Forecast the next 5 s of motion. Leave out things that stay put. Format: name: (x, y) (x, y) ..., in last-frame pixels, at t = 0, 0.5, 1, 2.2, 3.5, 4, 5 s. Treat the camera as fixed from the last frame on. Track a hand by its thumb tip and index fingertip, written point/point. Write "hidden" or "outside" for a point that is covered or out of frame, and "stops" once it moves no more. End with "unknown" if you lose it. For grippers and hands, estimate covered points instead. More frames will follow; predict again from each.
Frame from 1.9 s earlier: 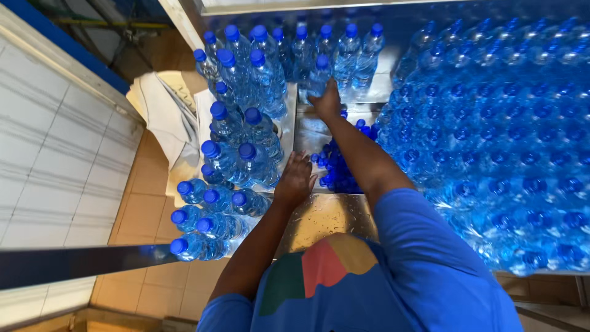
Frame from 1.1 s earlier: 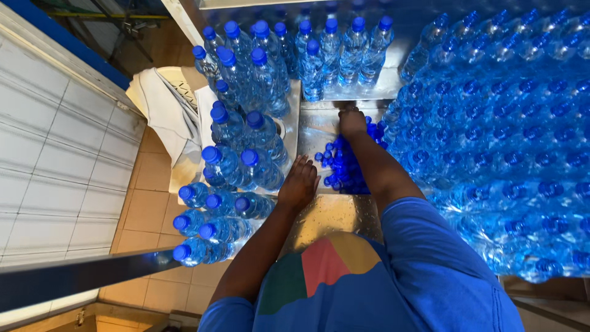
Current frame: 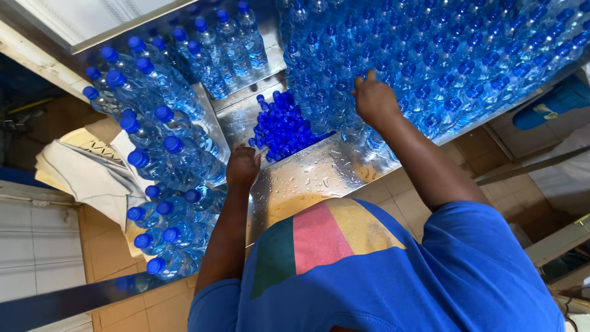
water bottle with blue cap: hidden (364, 137) (283, 134) (276, 139) (236, 49) (212, 53) (220, 62)
left hand: (262, 154)/(254, 151) (260, 152)/(256, 151) (238, 139)/(266, 133) (260, 154)/(250, 144) (264, 121)/(219, 102) (250, 150)/(243, 137) (250, 151)/(245, 134)
right hand: (353, 92)/(361, 88) (346, 113)/(354, 105) (324, 82)/(312, 86) (308, 91)/(301, 101) (230, 93)/(245, 81) (220, 83)/(230, 60) (305, 92)/(310, 88)

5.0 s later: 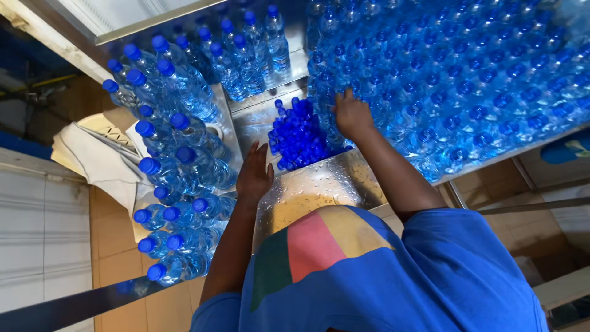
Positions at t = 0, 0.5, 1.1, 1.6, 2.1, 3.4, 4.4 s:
water bottle with blue cap: (337, 127) (338, 135) (313, 150) (308, 152) (308, 147) (283, 72) (270, 58)
left hand: (269, 164)/(266, 145) (272, 160)/(269, 146) (277, 150)/(281, 146) (266, 146)/(270, 154) (272, 148)/(275, 155) (278, 159)/(267, 141) (284, 161)/(278, 155)
right hand: (333, 108)/(339, 104) (334, 123)/(339, 117) (355, 110)/(339, 107) (337, 134)/(334, 121) (347, 122)/(336, 120) (271, 93)/(287, 74) (276, 104)/(272, 99)

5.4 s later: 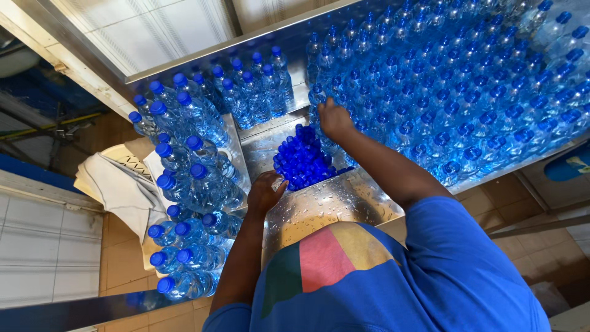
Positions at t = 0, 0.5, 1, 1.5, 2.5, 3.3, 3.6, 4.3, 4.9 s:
water bottle with blue cap: (328, 132) (333, 144) (307, 160) (290, 161) (292, 149) (300, 166) (297, 149) (290, 92) (288, 86)
left hand: (287, 182)/(282, 178) (286, 179)/(283, 176) (273, 158)/(274, 157) (263, 175)/(264, 168) (260, 165)/(262, 162) (269, 169)/(270, 175) (258, 152)/(262, 158) (291, 157)/(274, 130) (281, 177)/(271, 163)
right hand: (325, 113)/(323, 109) (327, 126)/(325, 122) (343, 133)/(328, 129) (319, 126)/(307, 130) (324, 110)/(312, 107) (329, 154)/(341, 147) (335, 112)/(334, 131) (296, 49)/(305, 56) (279, 69)/(285, 57)

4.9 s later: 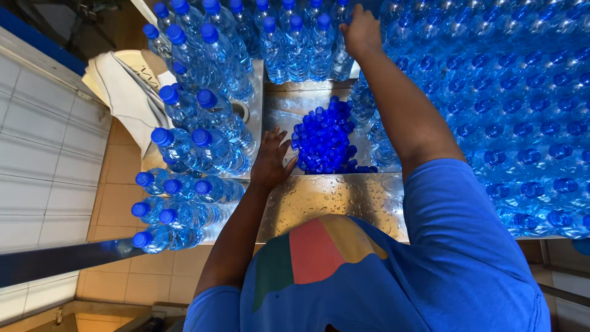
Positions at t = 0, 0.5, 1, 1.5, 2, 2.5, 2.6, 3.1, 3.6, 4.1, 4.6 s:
water bottle with blue cap: hidden hidden hidden (366, 99) (369, 112) (324, 187) (318, 194) (303, 215) (286, 230) (301, 225) (254, 202)
left hand: (299, 158)/(292, 140) (286, 149)/(290, 136) (287, 152)/(293, 141) (289, 154)/(294, 141) (287, 155)/(292, 148) (277, 164)/(305, 173) (268, 166)/(294, 173) (277, 201)/(280, 210) (258, 212)/(257, 210) (298, 262)/(296, 252) (274, 207)/(248, 202)
right hand: (342, 24)/(353, 11) (282, 143)/(288, 130) (323, 143)/(317, 136) (370, 80)/(377, 75) (374, 95)/(377, 82) (376, 166)/(363, 158) (373, 165)/(359, 162) (344, 203)/(354, 194) (330, 226)/(330, 204) (328, 174)/(334, 187) (236, 190)/(262, 186)

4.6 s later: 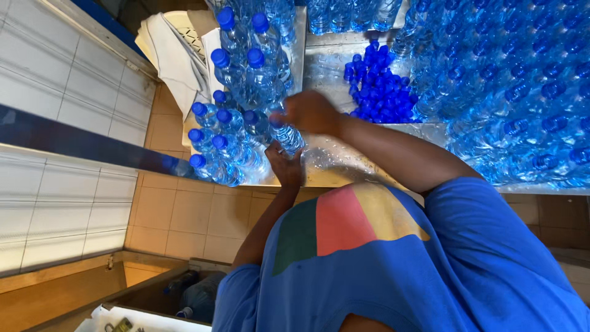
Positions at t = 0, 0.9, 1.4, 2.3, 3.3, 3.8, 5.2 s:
water bottle with blue cap: (287, 135) (280, 124) stops
water bottle with blue cap: hidden (401, 26) (388, 43) (362, 105) (288, 137) (289, 161) (256, 148)
left hand: (304, 152)/(280, 144) (314, 143)/(306, 153) (329, 122)/(330, 117) (326, 113)/(318, 101) (250, 143)/(252, 143) (269, 173)/(255, 160) (320, 164)/(306, 177)
right hand: (271, 117)/(294, 120) outside (411, 30)/(419, 18) (411, 74)/(404, 63) (334, 90)/(347, 114) (331, 128)/(337, 144) (352, 94)/(356, 88)

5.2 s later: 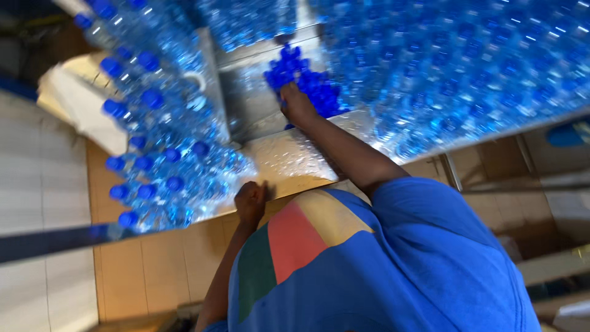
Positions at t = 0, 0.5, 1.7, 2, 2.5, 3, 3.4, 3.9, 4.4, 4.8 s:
water bottle with blue cap: hidden (423, 133) (287, 166) (280, 158) (280, 170) (244, 188) (198, 221) (190, 208) (179, 216) (179, 216)
left hand: (269, 182)/(259, 198) (293, 165)/(278, 179) (246, 161)/(258, 173) (251, 167)/(245, 158) (240, 175)/(245, 177) (203, 201)/(207, 202) (221, 232)/(189, 232) (221, 203)/(185, 215) (253, 194)/(241, 193) (285, 157)/(278, 149)
right hand: (280, 105)/(282, 98) (433, 96)/(453, 88) (318, 105)/(301, 104) (302, 100)/(298, 113) (310, 128)/(295, 126) (280, 124)/(281, 137) (212, 152)/(235, 160) (220, 100)/(247, 103) (290, 106)/(286, 102) (401, 93)/(407, 86)

